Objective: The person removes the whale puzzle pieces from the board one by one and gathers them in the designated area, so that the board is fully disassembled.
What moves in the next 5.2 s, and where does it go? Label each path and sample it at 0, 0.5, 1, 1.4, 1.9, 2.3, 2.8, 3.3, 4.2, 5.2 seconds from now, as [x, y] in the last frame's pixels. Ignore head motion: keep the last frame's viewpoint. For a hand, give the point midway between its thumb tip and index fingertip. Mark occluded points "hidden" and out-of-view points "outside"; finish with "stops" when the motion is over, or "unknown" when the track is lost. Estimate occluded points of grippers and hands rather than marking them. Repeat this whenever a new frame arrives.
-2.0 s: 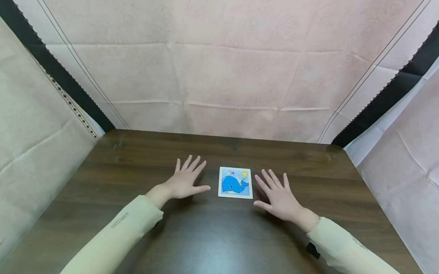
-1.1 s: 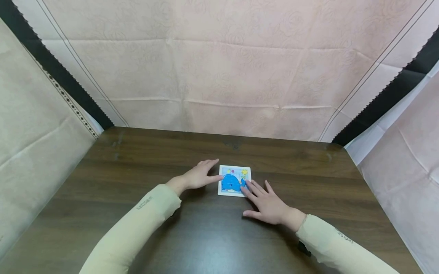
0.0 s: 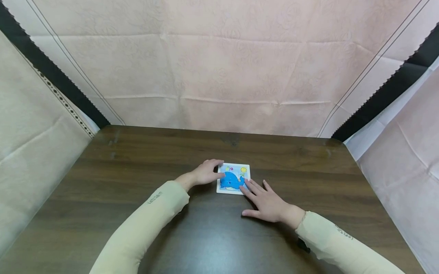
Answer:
light blue corner puzzle piece: [225, 169] [224, 169] [224, 169] [224, 169] [224, 168] [224, 169] [224, 169] [224, 168] [206, 157] [176, 161]
left hand: [223, 168] [222, 164] [221, 164] [221, 164] [221, 164] [221, 164] [220, 163] [221, 162] [202, 153] [172, 155]

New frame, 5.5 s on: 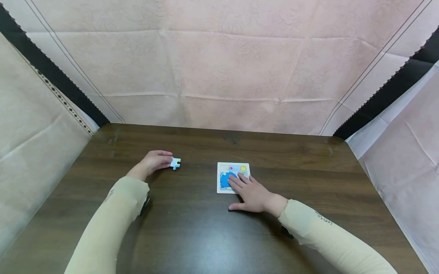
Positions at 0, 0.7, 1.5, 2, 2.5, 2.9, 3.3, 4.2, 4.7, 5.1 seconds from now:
left hand: [171, 157] [172, 158] [201, 154] [220, 159] [224, 161] [226, 163] stops

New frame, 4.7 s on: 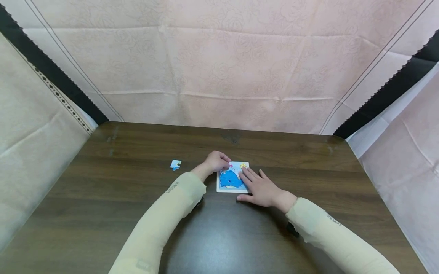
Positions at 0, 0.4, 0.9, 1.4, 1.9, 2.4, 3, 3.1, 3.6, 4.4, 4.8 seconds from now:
puzzle piece with pink spot: [233, 166] [232, 164] [228, 161] [221, 161] [210, 160] [201, 160] [194, 163] stops
left hand: [230, 164] [228, 162] [224, 159] [216, 158] [205, 157] [195, 158] [189, 160] [188, 160] [187, 160] [184, 155] [193, 153]

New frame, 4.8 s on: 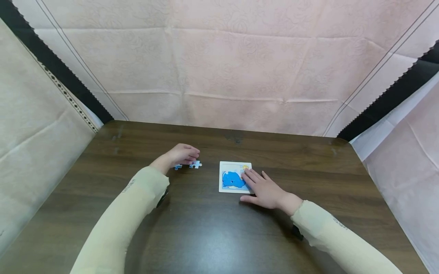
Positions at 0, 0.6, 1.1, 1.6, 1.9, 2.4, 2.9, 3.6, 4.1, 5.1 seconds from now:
left hand: [197, 152] [224, 155] [234, 159] [239, 161] [240, 161] [241, 160] [240, 159] [242, 157] [243, 157] [247, 164]
right hand: [239, 187] [241, 200] unknown

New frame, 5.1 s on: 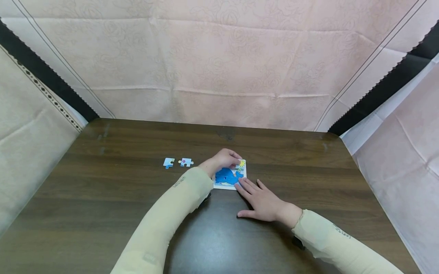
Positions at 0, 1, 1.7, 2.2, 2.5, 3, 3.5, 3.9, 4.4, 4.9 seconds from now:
puzzle piece with yellow sun: [241, 164] [218, 154] [202, 159] stops
left hand: [240, 161] [216, 152] [198, 156] [197, 158] [197, 156] [197, 153] [211, 159] [216, 164] stops

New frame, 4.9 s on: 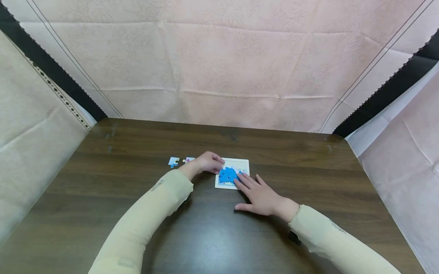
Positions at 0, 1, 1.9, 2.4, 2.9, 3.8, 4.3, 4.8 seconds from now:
blue whale-head puzzle piece: [224, 172] [225, 172] [218, 166] [204, 164] [190, 163] [173, 169] [171, 174] [170, 174]
left hand: [223, 166] [223, 165] [214, 161] [201, 159] [186, 159] [169, 164] [168, 169] [168, 170]

